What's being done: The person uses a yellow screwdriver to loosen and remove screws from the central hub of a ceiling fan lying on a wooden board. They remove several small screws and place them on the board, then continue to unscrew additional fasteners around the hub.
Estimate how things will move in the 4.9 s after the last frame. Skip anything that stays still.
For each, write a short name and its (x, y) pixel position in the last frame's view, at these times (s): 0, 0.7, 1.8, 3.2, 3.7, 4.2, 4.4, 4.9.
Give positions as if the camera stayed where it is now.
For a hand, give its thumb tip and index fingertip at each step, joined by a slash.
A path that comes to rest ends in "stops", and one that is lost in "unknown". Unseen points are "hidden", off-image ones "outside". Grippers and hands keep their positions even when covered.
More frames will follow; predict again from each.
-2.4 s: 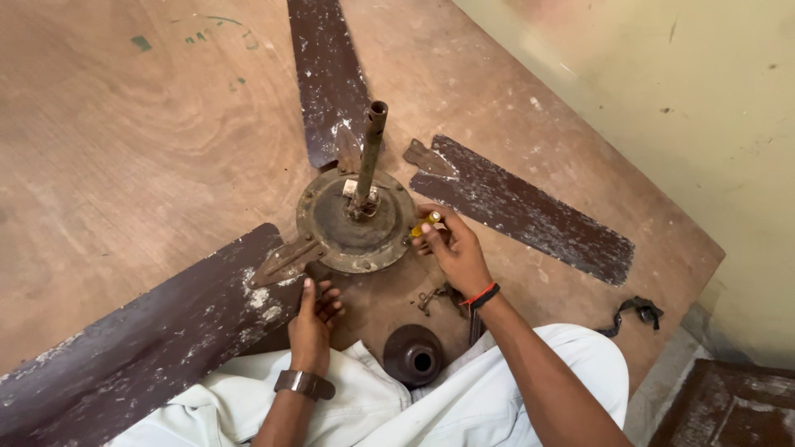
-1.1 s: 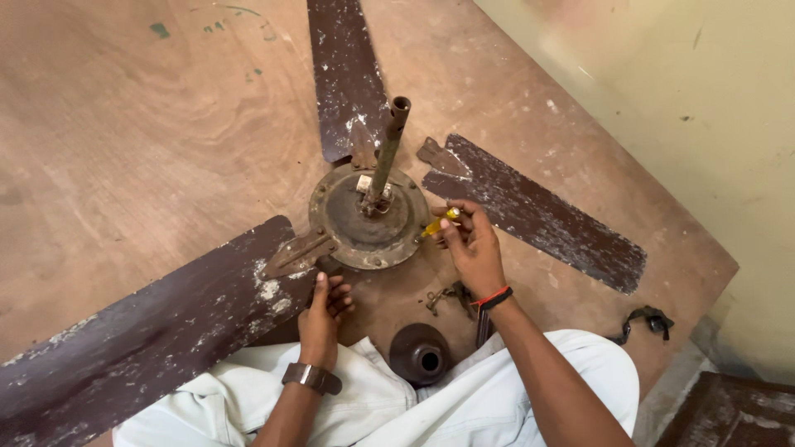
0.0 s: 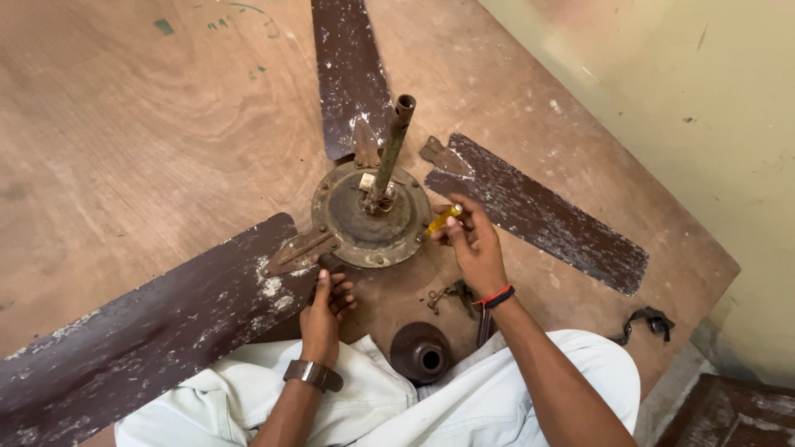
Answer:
yellow screwdriver: (439, 222) (438, 223) (436, 225) (417, 288) stops
right hand: (451, 222)/(451, 198) (450, 223)/(446, 206) (443, 227)/(453, 198) (435, 237)/(435, 227) (419, 240)/(421, 231) (419, 243)/(426, 224) (418, 240)/(422, 231) (421, 241)/(421, 229)

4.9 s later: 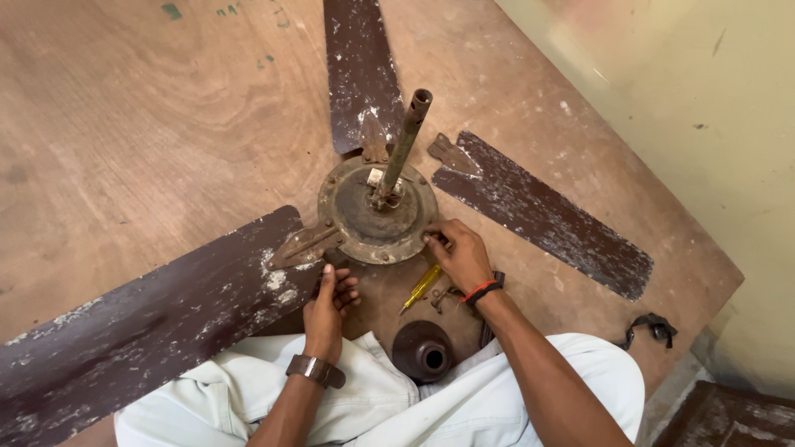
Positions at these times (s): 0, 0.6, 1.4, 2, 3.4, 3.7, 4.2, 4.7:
yellow screwdriver: (422, 287) (422, 287) (422, 287) (415, 291) (456, 207) (457, 212) (449, 211) (450, 207)
small metal screw: (426, 235) (443, 218) hidden hidden (453, 266) stops
right hand: (428, 240)/(428, 228) (452, 221)/(443, 210) (450, 266)/(450, 261) (436, 274)/(426, 272) (465, 206)/(474, 187) (465, 212)/(473, 191) (452, 211)/(454, 184) (450, 199)/(455, 177)

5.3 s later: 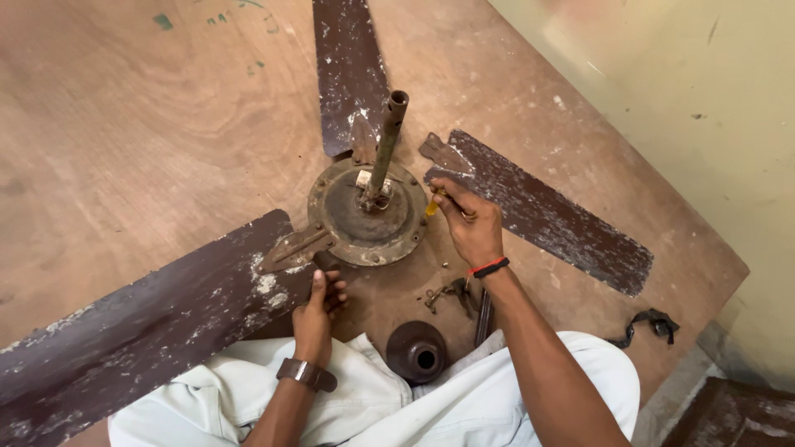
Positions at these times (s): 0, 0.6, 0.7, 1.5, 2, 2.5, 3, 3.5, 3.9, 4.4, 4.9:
right hand: (438, 199)/(436, 180) (436, 199)/(440, 176) (439, 197)/(447, 171) (435, 198)/(439, 171) (435, 201)/(436, 175) (444, 200)/(440, 174) (438, 200)/(437, 178) (438, 199)/(439, 175) (445, 199)/(453, 182) stops

